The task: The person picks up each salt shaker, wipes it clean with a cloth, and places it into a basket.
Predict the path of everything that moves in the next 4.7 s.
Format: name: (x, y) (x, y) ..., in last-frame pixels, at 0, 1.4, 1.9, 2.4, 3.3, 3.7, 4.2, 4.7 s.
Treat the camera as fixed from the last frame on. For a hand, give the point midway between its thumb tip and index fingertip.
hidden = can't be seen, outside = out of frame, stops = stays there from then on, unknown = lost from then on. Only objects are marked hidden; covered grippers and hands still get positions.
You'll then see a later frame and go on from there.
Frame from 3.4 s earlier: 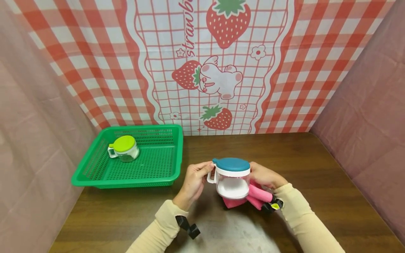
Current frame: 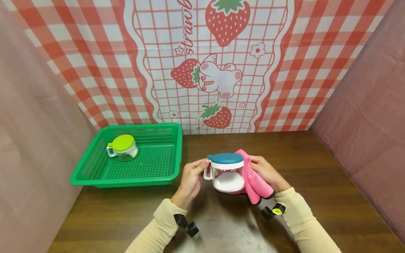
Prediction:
pink cloth: (252, 180) (243, 194) (250, 187) (251, 179) (253, 176) (250, 178) stops
right hand: (243, 159) (234, 172) (238, 166) (244, 161) (250, 159) (245, 161) stops

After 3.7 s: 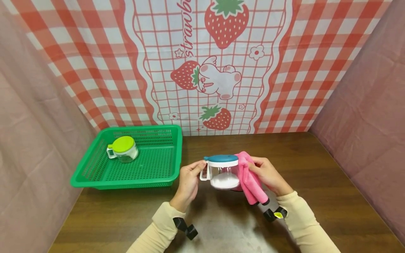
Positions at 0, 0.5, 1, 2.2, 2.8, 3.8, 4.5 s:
pink cloth: (249, 179) (248, 179) (247, 179) (248, 187) (249, 186) (255, 180) (257, 178)
left hand: (210, 162) (209, 160) (208, 160) (208, 159) (209, 161) (212, 164) (216, 168)
right hand: (245, 162) (245, 163) (244, 161) (244, 170) (246, 170) (251, 165) (249, 164)

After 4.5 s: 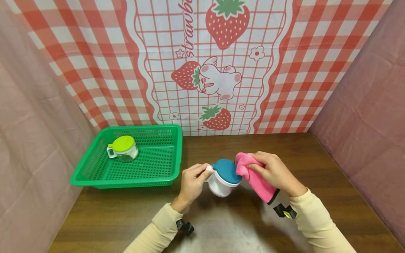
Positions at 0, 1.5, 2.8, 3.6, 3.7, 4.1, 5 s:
clear salt shaker with blue lid: (224, 178) (224, 186) (227, 187) (223, 186) (223, 186) (223, 186) (224, 191)
pink cloth: (256, 178) (249, 186) (252, 184) (254, 189) (254, 189) (254, 190) (248, 190)
left hand: (216, 168) (221, 173) (222, 175) (218, 172) (218, 172) (218, 172) (223, 176)
right hand: (249, 164) (239, 176) (242, 167) (242, 172) (242, 173) (241, 174) (236, 173)

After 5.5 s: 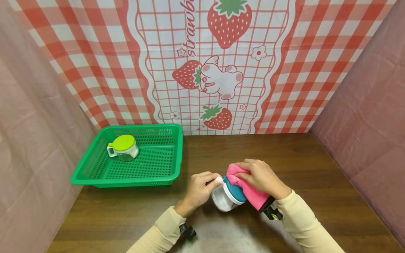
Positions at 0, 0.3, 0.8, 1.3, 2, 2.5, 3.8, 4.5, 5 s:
pink cloth: (249, 187) (251, 187) (255, 188) (256, 190) (254, 192) (250, 192) (256, 189) (258, 193) (255, 195)
right hand: (238, 170) (240, 169) (243, 171) (243, 174) (240, 176) (237, 176) (246, 171) (245, 176) (241, 178)

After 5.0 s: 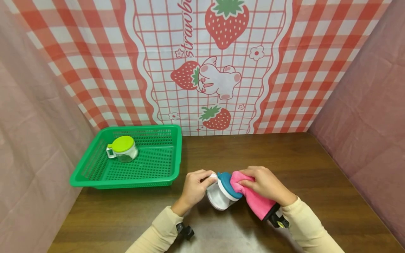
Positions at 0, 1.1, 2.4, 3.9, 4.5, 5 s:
clear salt shaker with blue lid: (223, 191) (225, 196) (223, 183) (219, 167) (223, 168) (223, 172)
pink cloth: (254, 195) (245, 190) (257, 183) (241, 189) (246, 189) (248, 190)
left hand: (221, 176) (225, 180) (217, 169) (205, 157) (211, 163) (212, 169)
right hand: (240, 178) (233, 172) (247, 168) (242, 170) (245, 169) (246, 171)

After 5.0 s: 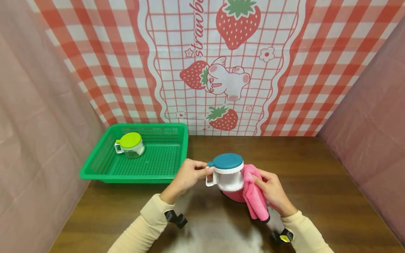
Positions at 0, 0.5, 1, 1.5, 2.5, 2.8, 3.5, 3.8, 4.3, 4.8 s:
clear salt shaker with blue lid: (228, 172) (224, 170) (211, 159) (198, 150) (174, 137) (170, 133) (165, 129) (165, 130) (168, 135) (170, 139)
pink cloth: (252, 192) (251, 190) (251, 189) (255, 188) (262, 187) (263, 187) (264, 186) (265, 185) (268, 185) (273, 190)
left hand: (218, 169) (213, 165) (201, 155) (189, 147) (167, 135) (163, 131) (158, 126) (160, 127) (162, 130) (165, 133)
right hand: (251, 172) (250, 172) (252, 173) (257, 171) (264, 170) (265, 171) (266, 170) (267, 170) (266, 169) (267, 175)

